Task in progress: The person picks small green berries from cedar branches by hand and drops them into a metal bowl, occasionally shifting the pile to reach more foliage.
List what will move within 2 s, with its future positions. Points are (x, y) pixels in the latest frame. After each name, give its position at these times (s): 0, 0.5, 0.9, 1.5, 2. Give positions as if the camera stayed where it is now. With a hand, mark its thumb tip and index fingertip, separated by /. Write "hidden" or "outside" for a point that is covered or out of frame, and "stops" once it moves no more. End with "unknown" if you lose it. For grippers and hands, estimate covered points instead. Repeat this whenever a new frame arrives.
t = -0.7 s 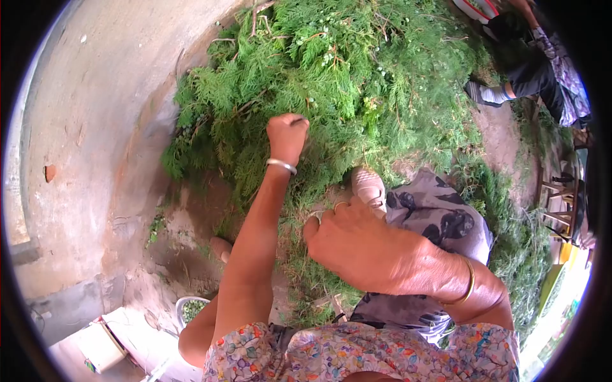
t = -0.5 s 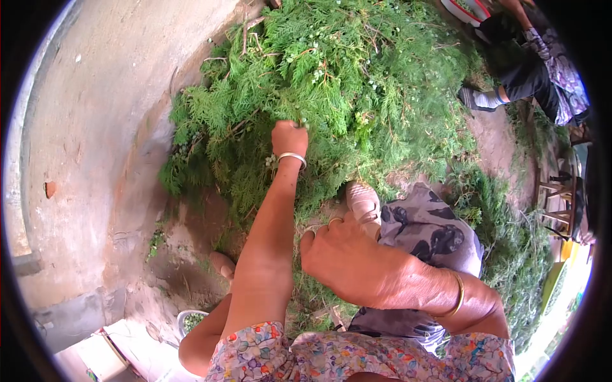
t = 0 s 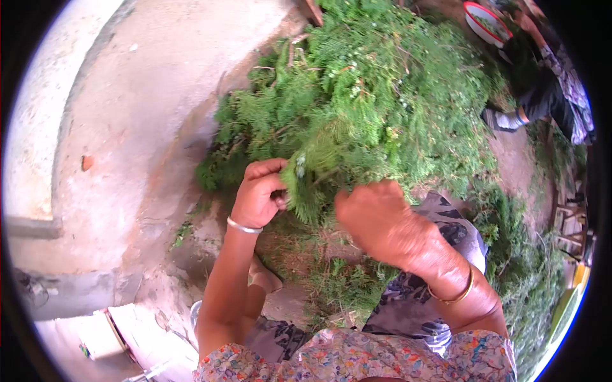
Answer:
green cedar sprig: (316, 167) (242, 225) (221, 224) (220, 231) (219, 212)
left hand: (288, 176)/(291, 169) (230, 235)/(227, 219) (210, 236)/(207, 219) (199, 230)/(206, 232) (145, 229)/(151, 230)
right hand: (360, 227)/(354, 216) (264, 214)/(275, 207) (237, 222)/(258, 231) (233, 229)/(260, 242) (250, 204)/(270, 221)

